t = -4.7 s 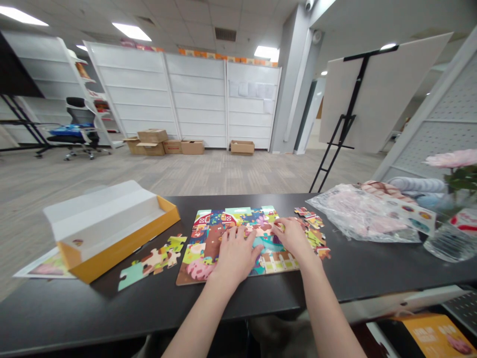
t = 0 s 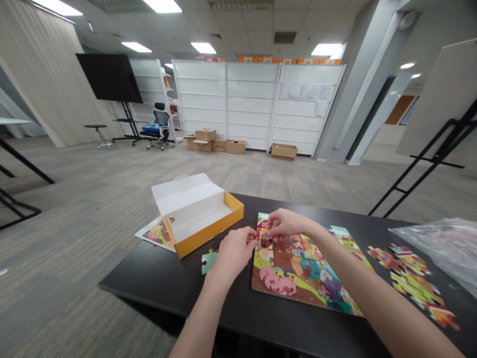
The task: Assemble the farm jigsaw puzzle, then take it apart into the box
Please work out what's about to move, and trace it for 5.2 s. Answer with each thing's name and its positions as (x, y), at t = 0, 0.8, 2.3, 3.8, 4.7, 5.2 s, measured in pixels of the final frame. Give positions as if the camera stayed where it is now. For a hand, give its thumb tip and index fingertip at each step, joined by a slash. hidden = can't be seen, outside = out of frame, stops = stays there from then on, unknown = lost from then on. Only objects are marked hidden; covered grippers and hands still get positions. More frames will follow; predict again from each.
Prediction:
left hand: (253, 242)/(257, 238) (259, 243)/(259, 247) (261, 243)/(262, 243) (270, 244)/(265, 240) stops
right hand: (269, 236)/(270, 233) (271, 239)/(273, 236) (274, 239)/(265, 237) (275, 231)/(270, 228) (272, 227)/(270, 223) (272, 227)/(270, 225)

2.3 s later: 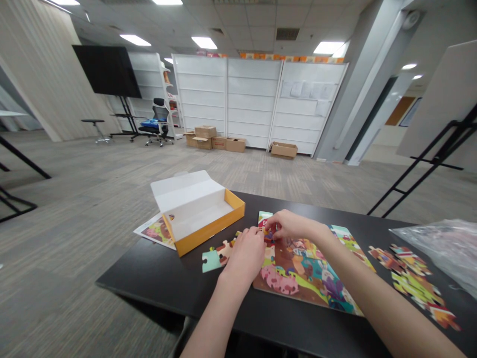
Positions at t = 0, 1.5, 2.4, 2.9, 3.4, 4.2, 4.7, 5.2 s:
left hand: (262, 241)/(263, 242) (271, 243)/(266, 239) (271, 243)/(266, 238) (270, 242)/(266, 241) (260, 237)/(262, 235) (273, 246)/(268, 241) stops
right hand: (275, 238)/(266, 235) (276, 230)/(271, 227) (273, 226)/(271, 222) (273, 225)/(271, 223) (281, 227)/(274, 225) (306, 249)/(299, 243) (386, 263)/(384, 258) (381, 261)/(383, 248)

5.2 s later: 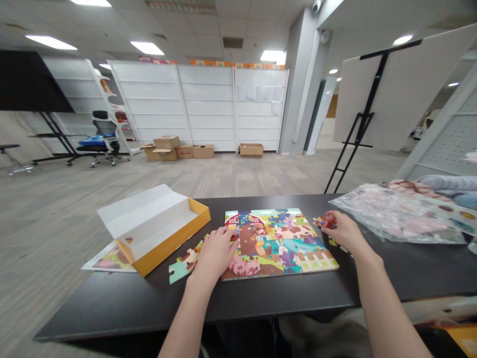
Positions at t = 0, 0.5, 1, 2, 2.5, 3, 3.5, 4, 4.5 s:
brown barn door puzzle piece: (327, 221) (335, 214) (248, 229) (255, 230) (255, 232) (254, 233) (257, 232) (249, 233) (249, 233)
left hand: (237, 241)/(235, 237) (235, 239)/(235, 237) (224, 238)/(232, 237) (237, 243)/(239, 237) stops
right hand: (324, 227)/(324, 216) (325, 215)/(328, 214) (247, 226)/(249, 225) (256, 228)/(256, 229) (256, 238)/(253, 234) (258, 238)/(252, 236) (257, 239)/(251, 238) (334, 213)/(337, 213) unknown

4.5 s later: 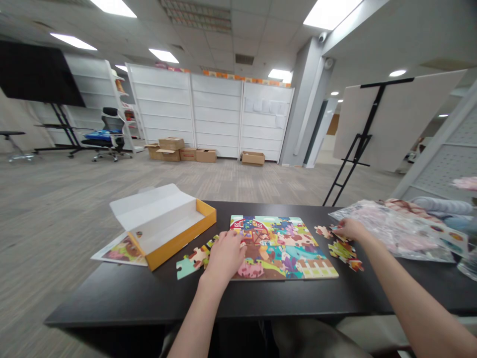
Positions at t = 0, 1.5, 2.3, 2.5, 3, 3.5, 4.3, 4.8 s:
left hand: (243, 245)/(243, 242) (233, 241)/(234, 239) (253, 242)/(247, 233) (254, 242)/(247, 234) (256, 243)/(248, 232) (253, 243)/(246, 235) (243, 244)/(237, 237) (242, 243)/(237, 239)

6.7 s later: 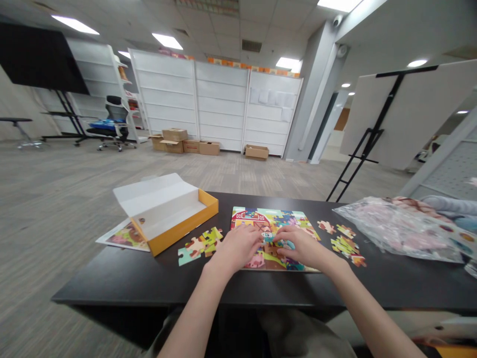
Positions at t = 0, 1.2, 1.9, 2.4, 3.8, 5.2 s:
pink and brown cow puzzle piece: (326, 227) (326, 227) (326, 227) (326, 227) (323, 229) (293, 235)
left hand: (260, 242)/(262, 244) (267, 249)/(265, 250) (267, 247)/(268, 248) (273, 249)/(269, 250) (281, 272)/(275, 256) (295, 245)/(293, 226)
right hand: (280, 250)/(273, 245) (280, 250)/(272, 252) (283, 250)/(271, 248) (287, 249)/(281, 249) (324, 228)/(327, 224) (300, 239)/(292, 231)

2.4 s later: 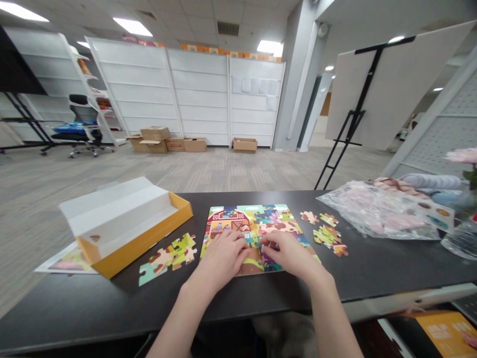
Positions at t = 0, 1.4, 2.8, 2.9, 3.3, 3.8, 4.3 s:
farmer puzzle piece: (253, 241) hidden hidden hidden hidden (245, 235) (245, 235)
pink and brown cow puzzle piece: (309, 217) (307, 219) (270, 234) (268, 233) (287, 234) (285, 238) (284, 241)
left hand: (250, 251)/(247, 252) (258, 276)/(252, 259) (271, 246)/(269, 225) (271, 240)/(267, 220) (268, 247)/(274, 243) (285, 267)/(285, 252) (286, 271)/(286, 254)
right hand: (266, 249)/(260, 250) (308, 219)/(311, 214) (275, 240)/(268, 229) (273, 237)/(269, 227) (291, 233)/(294, 232) (288, 241)/(291, 238) (291, 245)/(290, 242)

